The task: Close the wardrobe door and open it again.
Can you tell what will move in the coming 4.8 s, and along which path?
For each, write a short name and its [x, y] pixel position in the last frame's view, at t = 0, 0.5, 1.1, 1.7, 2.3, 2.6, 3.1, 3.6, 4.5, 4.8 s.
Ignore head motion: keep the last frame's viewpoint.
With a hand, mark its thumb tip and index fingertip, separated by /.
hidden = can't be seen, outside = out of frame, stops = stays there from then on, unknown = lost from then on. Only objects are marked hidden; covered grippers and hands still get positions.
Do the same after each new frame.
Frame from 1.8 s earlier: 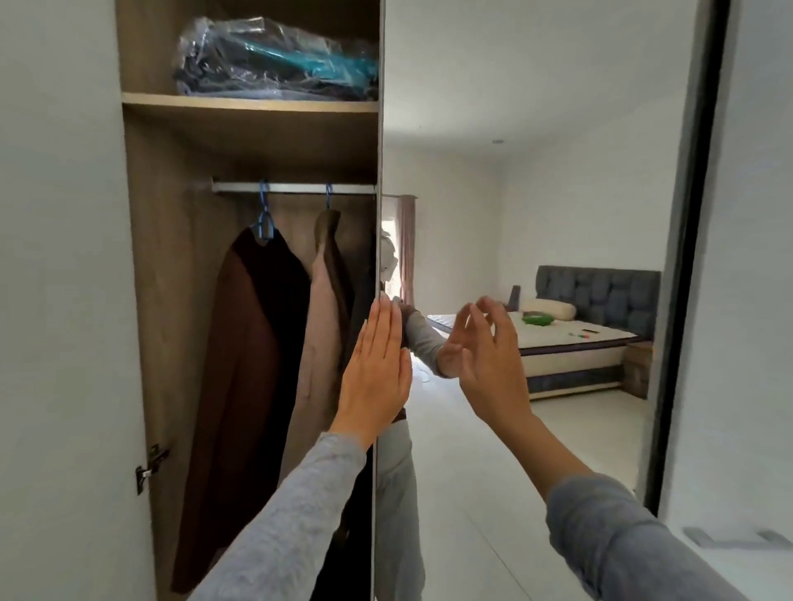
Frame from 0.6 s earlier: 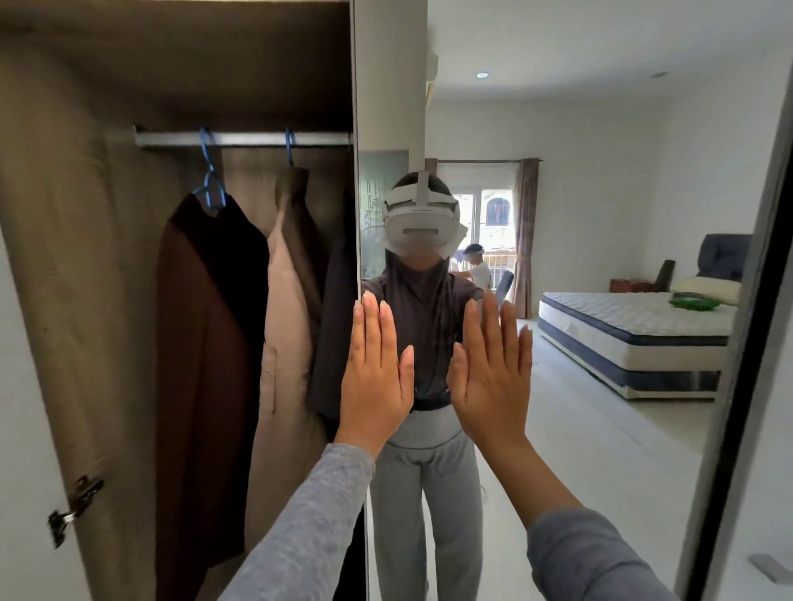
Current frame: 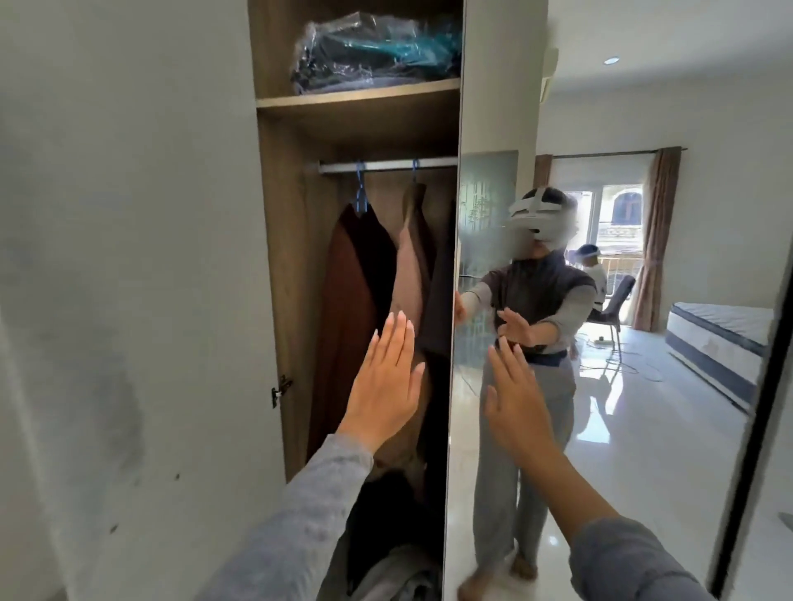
white wardrobe door with blue sticker: [149, 310] [149, 310] [139, 257] [266, 318] [353, 259] [361, 258] [362, 271] [356, 278] stops
left hand: [418, 363]/[406, 323] [83, 348]/[39, 290] [10, 369]/[81, 367] [202, 385]/[216, 350] [354, 326]/[346, 290] [373, 320]/[366, 284] [391, 323]/[385, 294] stops
right hand: [490, 383]/[491, 343] [230, 338]/[233, 287] outside [197, 297]/[197, 257] [391, 301]/[391, 252] [411, 296]/[423, 257] [422, 297]/[437, 265] stops

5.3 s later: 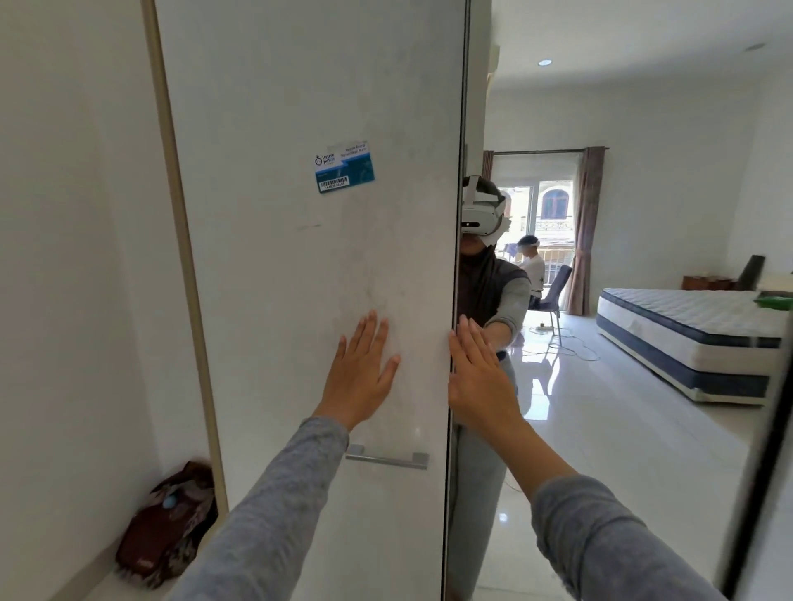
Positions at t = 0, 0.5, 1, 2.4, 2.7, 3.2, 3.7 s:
white wardrobe door with blue sticker: [322, 291] [312, 331] [312, 331] [312, 331] hidden hidden hidden
plain white wardrobe door: [771, 533] [771, 533] [771, 533] outside hidden hidden hidden
left hand: [398, 353]/[383, 315] [567, 433]/[545, 382] outside outside outside outside unknown
right hand: [455, 375]/[456, 330] [651, 464]/[654, 409] outside outside outside unknown

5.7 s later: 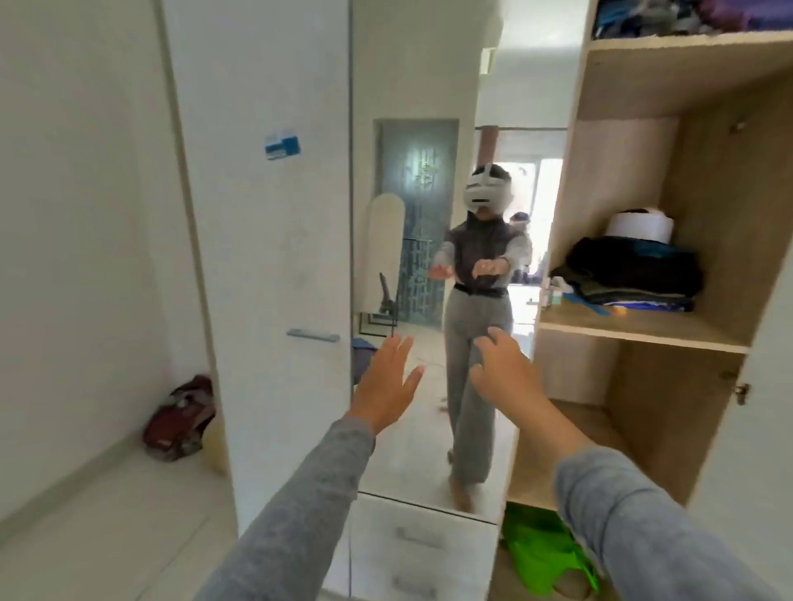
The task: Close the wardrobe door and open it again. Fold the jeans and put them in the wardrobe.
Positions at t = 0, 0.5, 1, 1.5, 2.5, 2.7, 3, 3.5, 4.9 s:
blue jeans: [362, 351] [362, 351] [362, 351] [362, 351] outside outside outside hidden hidden
left hand: [422, 363]/[410, 331] outside outside outside outside outside outside unknown
right hand: [480, 364]/[480, 337] [79, 386]/[81, 370] outside outside outside outside outside unknown

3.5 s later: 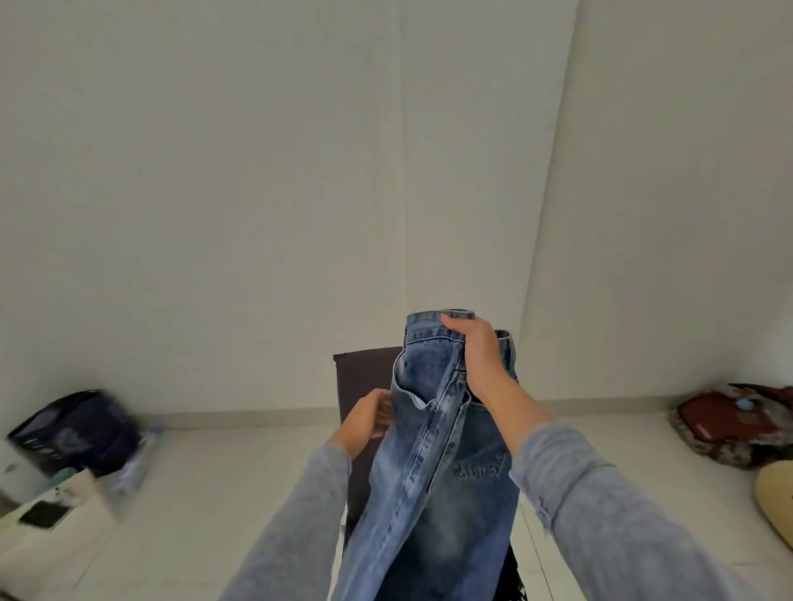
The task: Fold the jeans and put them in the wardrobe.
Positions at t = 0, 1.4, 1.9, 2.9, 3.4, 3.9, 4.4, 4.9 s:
blue jeans: [440, 459] [257, 562] [240, 527] [94, 291] [229, 364] [291, 398] [246, 422] [183, 382]
left hand: [385, 396]/[399, 408] [187, 352]/[204, 362] [125, 234]/[107, 289] unknown
right hand: [436, 321]/[431, 321] [380, 248]/[380, 256] [467, 193]/[455, 245] unknown

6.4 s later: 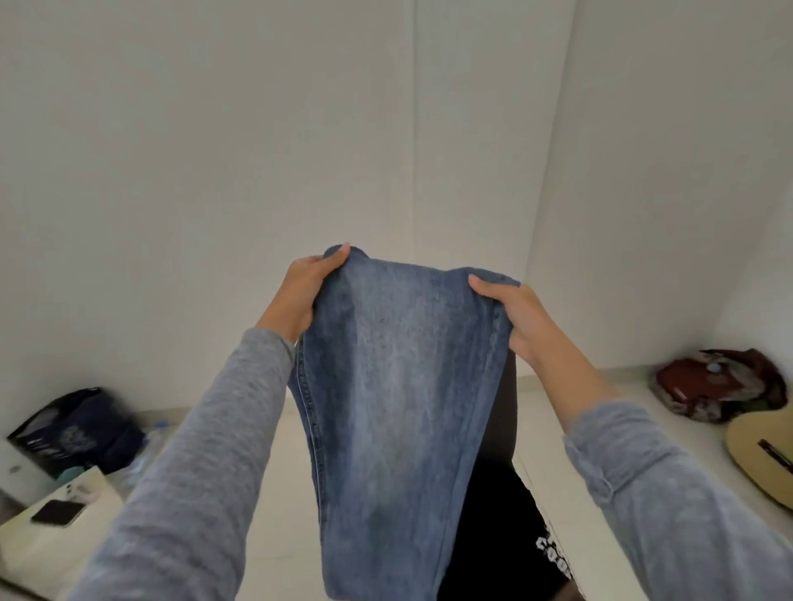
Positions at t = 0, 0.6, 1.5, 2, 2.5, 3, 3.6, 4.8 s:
blue jeans: [403, 403] [524, 350] [497, 389] [506, 430] [563, 430] [539, 456] [480, 401] [583, 406]
left hand: [350, 245]/[357, 263] [444, 261]/[465, 271] [524, 286]/[522, 290] [537, 321]/[537, 333] [541, 326]/[549, 332] [543, 344]/[543, 350] [521, 332]/[504, 329] [602, 344]/[602, 344]
right hand: [464, 283]/[459, 280] [600, 239]/[597, 245] [623, 337]/[626, 345] [659, 402]/[664, 424] [699, 410]/[699, 415] [704, 452]/[728, 457] [600, 437]/[657, 455] [710, 434]/[712, 431]

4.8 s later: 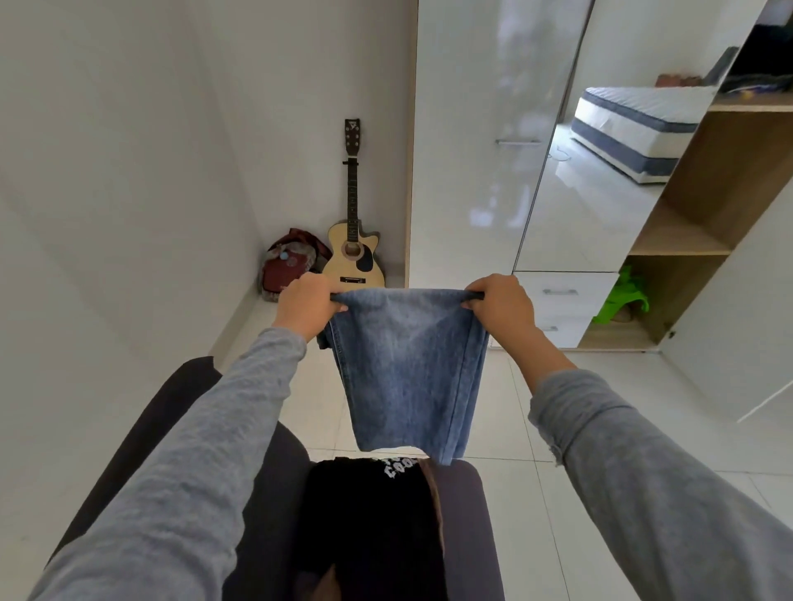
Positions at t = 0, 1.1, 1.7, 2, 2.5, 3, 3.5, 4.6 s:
blue jeans: [406, 366] [397, 596] [410, 511] [416, 486] [417, 492] stops
left hand: [342, 303]/[339, 303] outside [353, 500]/[358, 490] [369, 433]/[374, 425] [373, 434]/[378, 430] [415, 456]/[412, 437] [410, 460]/[404, 440] [369, 498]/[360, 522]
right hand: [470, 302]/[464, 299] outside [478, 521]/[472, 520] [475, 462]/[468, 452] [461, 447]/[457, 439] [428, 460]/[430, 447] [429, 464]/[434, 449] [455, 510]/[468, 539]

